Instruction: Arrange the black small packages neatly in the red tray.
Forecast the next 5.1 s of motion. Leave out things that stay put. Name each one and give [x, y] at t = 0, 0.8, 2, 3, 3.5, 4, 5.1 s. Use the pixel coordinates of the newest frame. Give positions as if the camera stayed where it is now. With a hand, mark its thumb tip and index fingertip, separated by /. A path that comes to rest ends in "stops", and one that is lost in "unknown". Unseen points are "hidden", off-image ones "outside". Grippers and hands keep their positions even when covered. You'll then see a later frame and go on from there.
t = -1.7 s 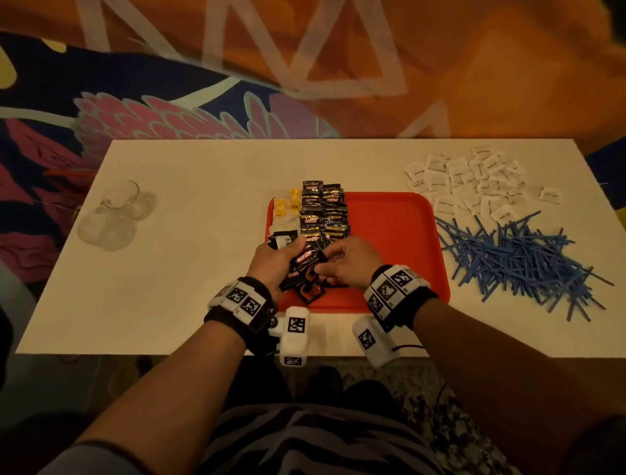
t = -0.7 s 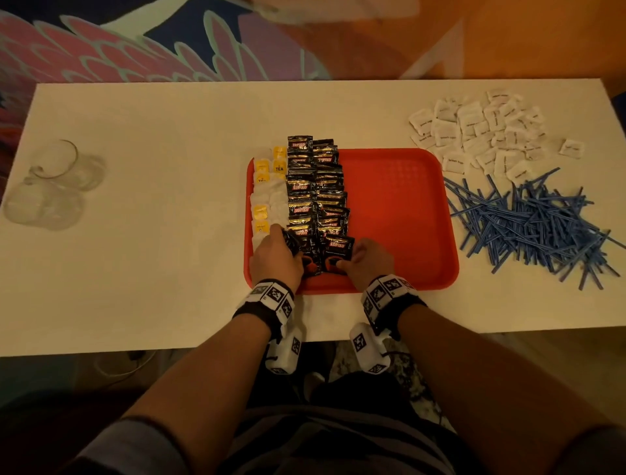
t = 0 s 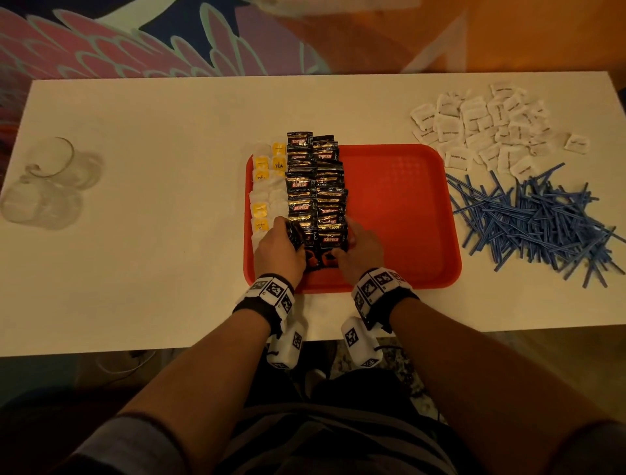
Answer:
bunch of black packets: [294, 234] [291, 235] [262, 245] [258, 229] [241, 262] [228, 280] [271, 228]
small black packet: [331, 245] [333, 247] [332, 269] [332, 269] hidden hidden hidden
small black packet: hidden hidden [289, 227] [286, 248] [312, 260] [302, 258] [305, 265]
left hand: [303, 246]/[289, 226] [301, 243]/[287, 225] [281, 204]/[295, 219] [291, 226]/[284, 218] [250, 237]/[249, 242] [238, 255]/[240, 260] [295, 226]/[288, 220]
right hand: [334, 250]/[344, 216] [335, 252]/[353, 223] [307, 213]/[297, 206] [294, 256]/[293, 245] [322, 266]/[325, 258] [309, 266]/[317, 264] [293, 242]/[300, 232]

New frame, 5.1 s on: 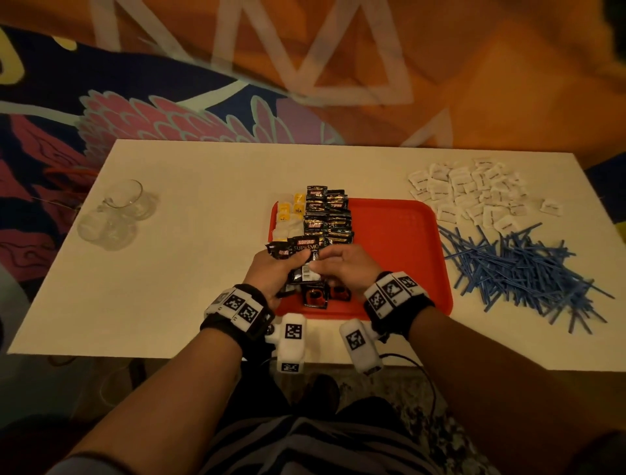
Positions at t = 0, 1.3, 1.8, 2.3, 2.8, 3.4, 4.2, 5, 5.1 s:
bunch of black packets: [291, 254] [284, 267] [304, 272] [304, 271] [303, 273] [292, 264] [294, 237] [286, 248] [282, 251]
small black packet: [315, 293] [315, 293] [316, 281] [316, 279] [316, 281] [316, 291] stops
small black packet: [310, 269] [344, 281] [339, 285] [338, 284] [339, 285] [340, 291] [340, 291] hidden hidden
small black packet: hidden hidden hidden hidden hidden hidden [323, 246] [312, 265] [312, 270]
left hand: [310, 252]/[305, 249] [301, 263]/[291, 268] [318, 279]/[304, 271] [315, 277]/[303, 267] [315, 278]/[301, 268] [304, 261]/[302, 265] [324, 226]/[312, 232] [307, 242]/[304, 246] [300, 243]/[298, 251]
right hand: [308, 264]/[313, 258] [345, 284]/[351, 284] [341, 295]/[352, 287] [342, 281]/[352, 273] [344, 283]/[357, 274] [339, 264]/[350, 261] [317, 253]/[313, 246] [317, 273]/[320, 268] [321, 280]/[323, 276]

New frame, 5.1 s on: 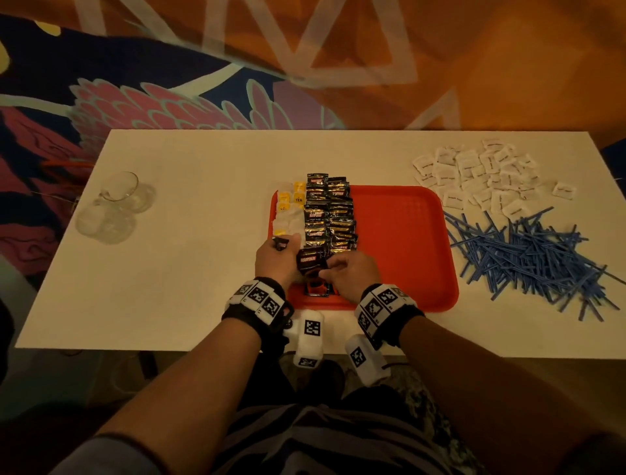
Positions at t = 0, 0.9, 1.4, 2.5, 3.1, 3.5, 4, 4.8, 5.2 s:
bunch of black packets: [282, 243] [283, 259] [284, 268] hidden hidden hidden hidden hidden hidden
small black packet: [313, 261] [315, 280] [316, 292] [316, 292] [314, 282] [314, 281] [315, 280] [317, 285] [317, 285]
small black packet: hidden hidden hidden [313, 271] [341, 283] stops
left hand: [300, 233]/[298, 242] [262, 256]/[272, 271] [282, 256]/[293, 253] [307, 239]/[305, 248] [307, 276]/[294, 271] [315, 280]/[303, 277] [319, 282]/[311, 272] [308, 242]/[300, 219] [305, 223]/[294, 210]
right hand: [322, 271]/[324, 267] [328, 292]/[333, 291] [297, 273]/[304, 271] [320, 282]/[322, 275] [348, 296]/[357, 289] [337, 285]/[353, 268] [338, 287]/[345, 267] [339, 255]/[348, 241] [344, 242]/[347, 230]

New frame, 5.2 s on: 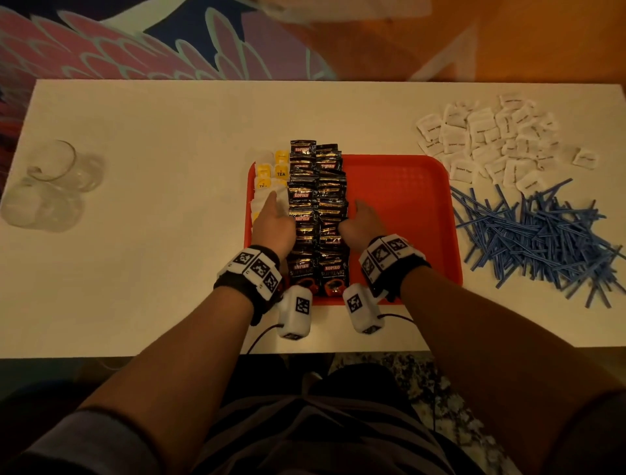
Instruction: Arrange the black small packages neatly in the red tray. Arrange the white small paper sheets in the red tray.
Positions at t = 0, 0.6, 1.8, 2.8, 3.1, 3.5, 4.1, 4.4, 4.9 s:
bunch of white paper sachets: [458, 156] [458, 156] [458, 156] [458, 156] [458, 156] [464, 139] [467, 130] [479, 130] [437, 147]
left hand: [288, 208]/[275, 189] [295, 198]/[301, 179] [288, 266]/[275, 227] [312, 224]/[316, 230] [424, 211]/[422, 200] [469, 174]/[464, 146] [475, 141]/[464, 129] [494, 136]/[492, 129] [468, 125]/[466, 144]
right hand: [335, 227]/[338, 210] [331, 202]/[338, 183] [338, 265]/[339, 229] [398, 259]/[388, 259] [457, 266]/[446, 263] [513, 257]/[511, 252] [523, 220]/[524, 217] [524, 171]/[530, 165] [469, 139]/[482, 122]

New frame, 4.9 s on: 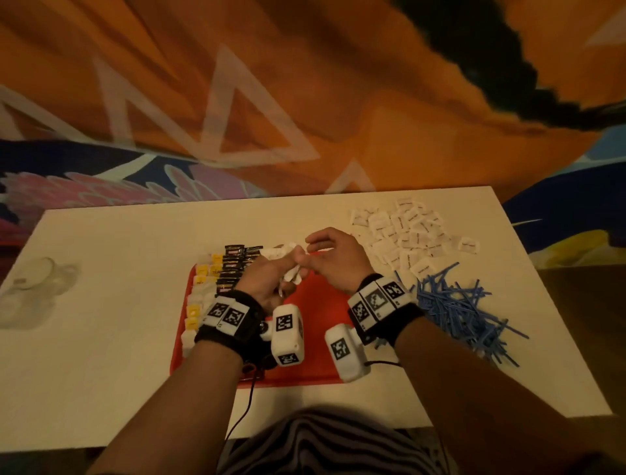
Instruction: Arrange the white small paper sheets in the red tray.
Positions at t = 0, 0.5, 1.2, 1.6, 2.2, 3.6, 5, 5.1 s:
bunch of white paper sachets: [285, 260] [228, 282] [234, 273] [248, 269] [247, 273] [206, 307] [261, 265] [260, 266]
white paper sachet: hidden hidden [255, 271] [275, 274] [278, 269] [276, 260] hidden hidden
left hand: [300, 245]/[303, 257] [206, 238]/[235, 282] [244, 268]/[247, 268] [265, 260]/[262, 266] [258, 251]/[262, 271] [209, 281]/[219, 297] [277, 263]/[275, 257] [275, 258]/[274, 261]
right hand: [296, 255]/[306, 244] [238, 284]/[240, 280] [250, 264]/[250, 265] [276, 250]/[274, 260] [284, 270]/[290, 268] [284, 257]/[288, 257] [280, 253]/[281, 257] [283, 246]/[283, 257]

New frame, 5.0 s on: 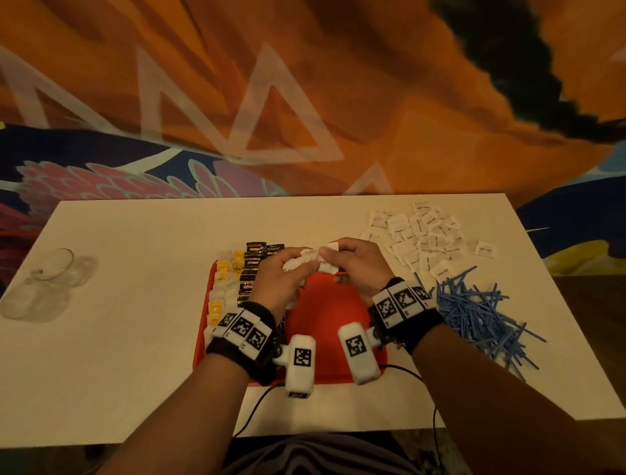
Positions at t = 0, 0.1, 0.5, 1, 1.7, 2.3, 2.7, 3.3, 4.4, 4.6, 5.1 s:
bunch of white paper sachets: [299, 261] [299, 262] [298, 266] [305, 265] [306, 282] [247, 300] [228, 300] [256, 291] [301, 265] [297, 264] [299, 270]
white paper sachet: [328, 257] [328, 259] [322, 259] [328, 263] [327, 265] [317, 260] [316, 260] [314, 256] hidden hidden hidden
left hand: [316, 260]/[315, 254] [315, 254]/[314, 257] [306, 249]/[310, 247] [321, 258]/[316, 252] [329, 268]/[326, 273] [263, 284]/[267, 289] [242, 286]/[245, 291] [240, 261]/[265, 278] [305, 261]/[305, 265] [301, 262]/[300, 260] [301, 267]/[298, 263]
right hand: [319, 249]/[321, 253] [323, 243]/[323, 253] [320, 261]/[322, 247] [332, 252]/[328, 249] [334, 269]/[333, 270] [322, 260]/[325, 259] [320, 259]/[323, 259] [321, 257]/[323, 257] [312, 259]/[316, 261] [306, 266]/[311, 259] [310, 257]/[309, 257]

